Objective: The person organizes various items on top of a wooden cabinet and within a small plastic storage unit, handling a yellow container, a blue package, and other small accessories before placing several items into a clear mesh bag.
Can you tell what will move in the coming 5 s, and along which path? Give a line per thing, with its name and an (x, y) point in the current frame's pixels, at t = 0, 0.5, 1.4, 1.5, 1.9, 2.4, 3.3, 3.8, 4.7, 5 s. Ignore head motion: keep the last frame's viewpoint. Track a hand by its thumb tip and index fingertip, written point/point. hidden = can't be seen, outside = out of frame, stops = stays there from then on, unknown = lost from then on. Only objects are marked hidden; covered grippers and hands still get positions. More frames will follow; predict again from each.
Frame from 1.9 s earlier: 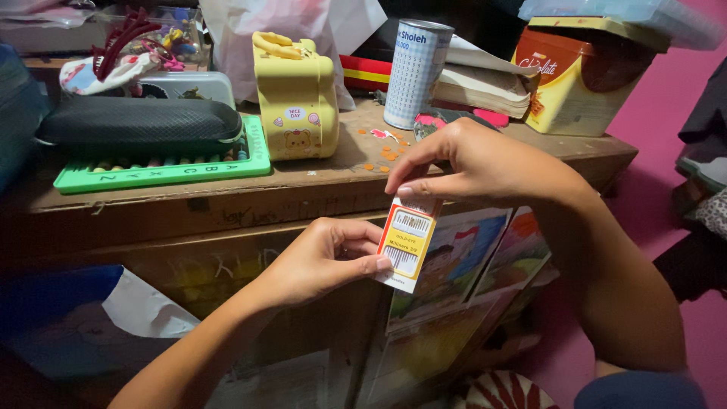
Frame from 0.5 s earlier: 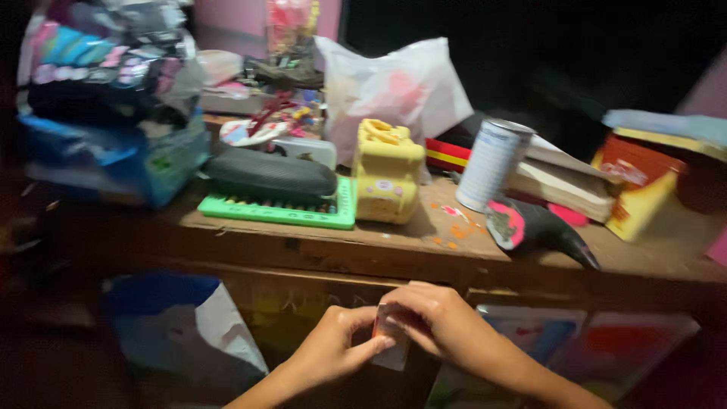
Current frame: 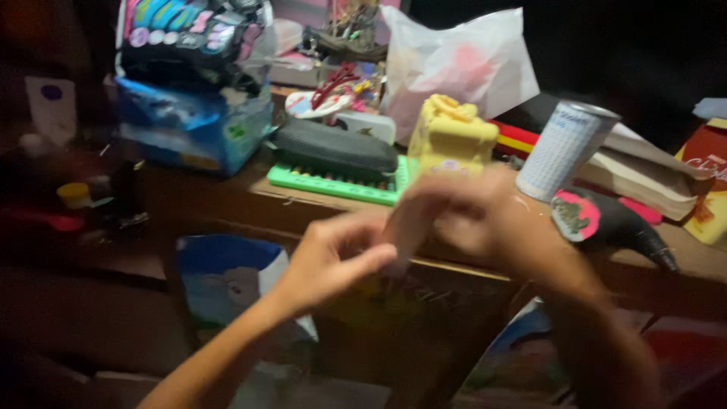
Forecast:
white and blue tin can: (565, 151) (565, 151) (565, 151) (565, 151) (565, 151) (565, 151) (522, 142) (511, 161) stops
left hand: (387, 258)/(391, 241) (302, 351)/(345, 336) (244, 268)/(289, 240) (257, 258)/(296, 230) (404, 316)/(417, 297) (397, 325)/(407, 307) (382, 327)/(389, 302) (381, 346)/(379, 286) (293, 382)/(282, 343) (215, 386)/(204, 346)
right hand: (438, 224)/(420, 204) (376, 13)/(377, 7) (314, 102)/(321, 74) (301, 160)/(306, 129) (424, 263)/(423, 238) (551, 131)/(613, 88) (514, 129)/(561, 100) (406, 338)/(465, 277) (295, 386)/(326, 339) (226, 387)/(254, 341)

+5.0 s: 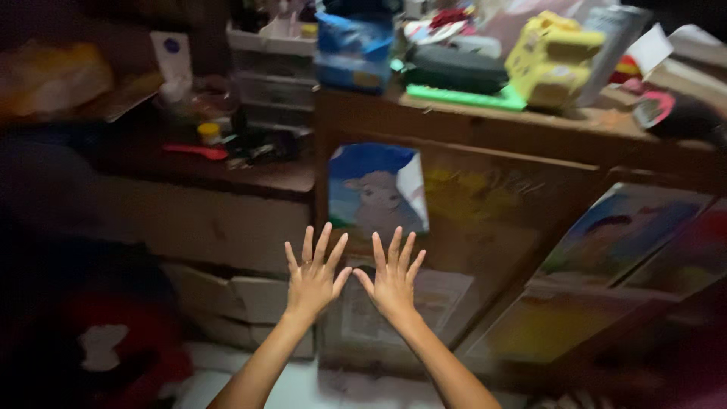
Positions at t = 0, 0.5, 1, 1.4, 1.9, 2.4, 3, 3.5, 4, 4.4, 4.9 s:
cartoon A4 drawing book: (134, 93) (134, 93) (134, 93) (134, 93) (134, 93) (109, 84) (84, 47) (93, 36) (107, 106) (75, 108) hidden
yellow diaper pack: (52, 80) (52, 80) (52, 80) (52, 80) (52, 80) (52, 80) (52, 80) (8, 97) (21, 51) (9, 44) outside
left hand: (349, 270)/(344, 235) (254, 277)/(243, 242) (207, 224)/(198, 193) (166, 187)/(161, 161) (104, 143)/(97, 109) (84, 111)/(89, 92) (70, 135)/(66, 123) (13, 120)/(17, 109) outside outside (30, 99)/(32, 60)
right hand: (354, 273)/(376, 234) (266, 276)/(286, 238) (210, 219)/(214, 188) (153, 180)/(149, 147) (123, 143)/(147, 127) (94, 93)/(109, 93) (94, 64)/(105, 55) (92, 53)/(106, 25) (108, 88)/(123, 76) (87, 88)/(91, 87) (119, 98)/(113, 106)

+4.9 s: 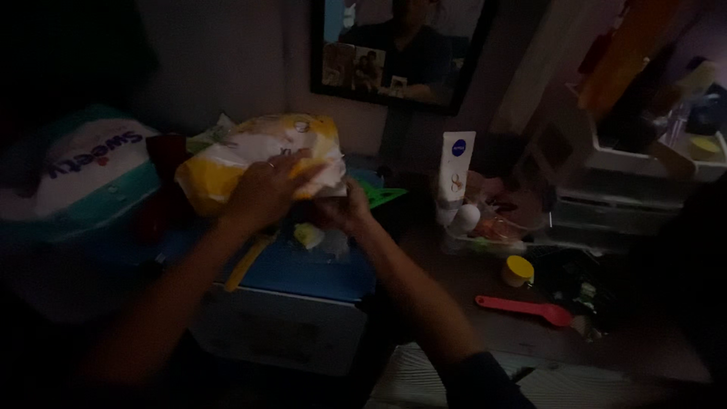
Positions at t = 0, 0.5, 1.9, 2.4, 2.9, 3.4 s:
yellow diaper pack: (264, 161) (265, 165) (392, 235) stops
crumpled wrapper scraps: (317, 240) (316, 231) hidden outside outside hidden
left hand: (295, 210)/(323, 161) (297, 198)/(312, 158) outside outside outside outside/(594, 385)
right hand: (343, 181)/(327, 187) (315, 237)/(310, 219) outside outside outside outside/(608, 393)

